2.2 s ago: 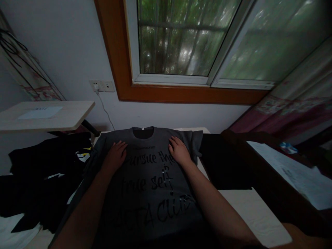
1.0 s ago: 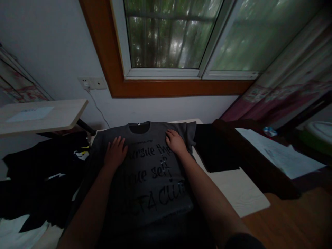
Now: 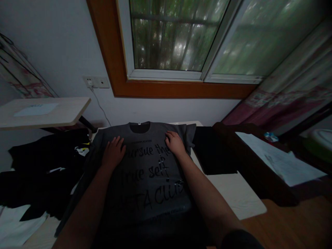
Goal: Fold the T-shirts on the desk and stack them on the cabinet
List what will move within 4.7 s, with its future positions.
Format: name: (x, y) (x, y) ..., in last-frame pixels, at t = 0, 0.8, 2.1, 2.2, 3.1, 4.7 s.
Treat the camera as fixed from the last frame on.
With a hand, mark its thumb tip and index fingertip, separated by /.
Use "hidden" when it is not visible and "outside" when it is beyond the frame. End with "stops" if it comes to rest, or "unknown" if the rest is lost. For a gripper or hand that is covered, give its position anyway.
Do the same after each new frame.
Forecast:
left hand: (125, 147)/(124, 140) (121, 147)/(123, 142) (118, 149)/(122, 145) stops
right hand: (167, 138)/(165, 134) (167, 138)/(165, 134) (167, 140)/(165, 136) (167, 141)/(165, 136) (170, 151)/(167, 145) (201, 121)/(203, 120)

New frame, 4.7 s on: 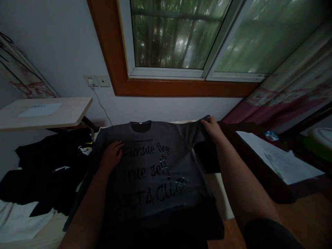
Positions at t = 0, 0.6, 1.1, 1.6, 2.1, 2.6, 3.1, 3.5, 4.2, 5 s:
left hand: (122, 150)/(125, 145) (122, 150)/(125, 145) (122, 150)/(126, 145) (138, 152)/(140, 145) (153, 151)/(156, 146) (153, 151)/(156, 144) (152, 151)/(155, 144) (152, 151)/(155, 143) (136, 152)/(138, 144) (106, 174)/(108, 164)
right hand: (202, 120)/(204, 119) (179, 128)/(179, 125) (187, 152)/(180, 145) (190, 155)/(188, 150) (188, 156)/(179, 148) (165, 141)/(165, 134) (172, 132)/(174, 126) (163, 135)/(165, 127) (171, 136)/(169, 134) (185, 154)/(185, 148)

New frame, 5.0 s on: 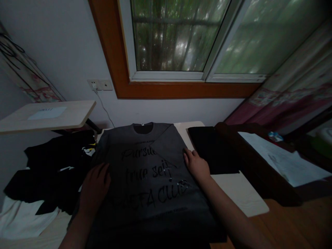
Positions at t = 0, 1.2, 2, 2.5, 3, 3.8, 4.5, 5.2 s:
dark gray T-shirt with black lettering: (148, 175) (151, 186) stops
left hand: (108, 175)/(110, 165) (93, 178)/(88, 168) (122, 154)/(123, 147) (128, 177)/(134, 169) (111, 181)/(116, 172) unknown
right hand: (185, 155)/(186, 149) (190, 157)/(189, 154) (145, 155)/(141, 154) (136, 164)/(141, 144) (143, 150)/(143, 151) (138, 154)/(138, 150) (135, 160)/(136, 146) (128, 162)/(125, 159)

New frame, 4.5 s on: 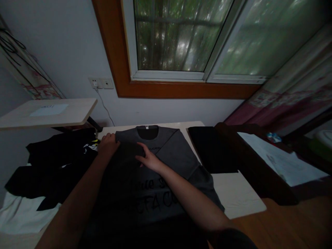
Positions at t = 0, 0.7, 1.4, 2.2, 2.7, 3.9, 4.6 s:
left hand: (118, 141)/(116, 139) (107, 140)/(108, 139) (112, 133)/(113, 134) (124, 147)/(124, 139) (124, 145)/(121, 138) (125, 154)/(125, 145) (123, 161)/(124, 151)
right hand: (136, 158)/(137, 144) (129, 160)/(126, 157) (129, 164)/(125, 162) (154, 145)/(150, 141) (170, 143)/(173, 136) (170, 148)/(173, 140) (178, 151)/(177, 145)

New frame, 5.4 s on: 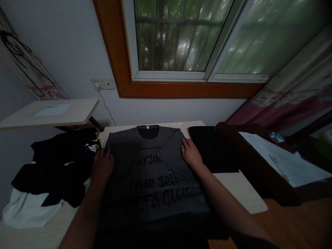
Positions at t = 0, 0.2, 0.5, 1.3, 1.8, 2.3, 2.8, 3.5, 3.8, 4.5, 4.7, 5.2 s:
dark gray T-shirt with black lettering: (153, 183) (153, 182) (153, 179) (153, 174) (153, 174) (153, 175) (153, 176) (152, 169) (152, 165) stops
right hand: (183, 146)/(183, 139) (183, 146)/(182, 139) (182, 143)/(182, 136) (179, 133)/(179, 128) (179, 136)/(180, 130) (181, 142)/(182, 136) (184, 146)/(185, 140) (181, 137)/(182, 132) (179, 135)/(180, 129) (179, 133)/(180, 128) (179, 134)/(179, 129) (153, 151)/(153, 143)

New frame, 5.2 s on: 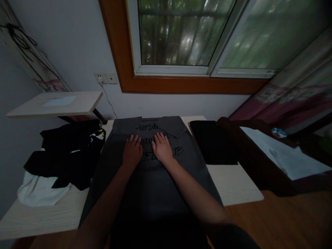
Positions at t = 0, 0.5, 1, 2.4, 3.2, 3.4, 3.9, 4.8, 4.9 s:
left hand: (140, 146)/(141, 139) (129, 157)/(133, 150) (115, 162)/(122, 155) (118, 161)/(123, 154) (118, 161)/(123, 153) (121, 161)/(125, 153) (136, 163)/(137, 154) (124, 159)/(122, 149) (123, 154)/(120, 146)
right hand: (154, 143)/(154, 135) (172, 153)/(166, 148) (186, 154)/(179, 150) (186, 152)/(180, 149) (186, 152)/(180, 149) (186, 152)/(180, 149) (169, 158)/(166, 148) (177, 148)/(177, 141) (179, 144)/(179, 138)

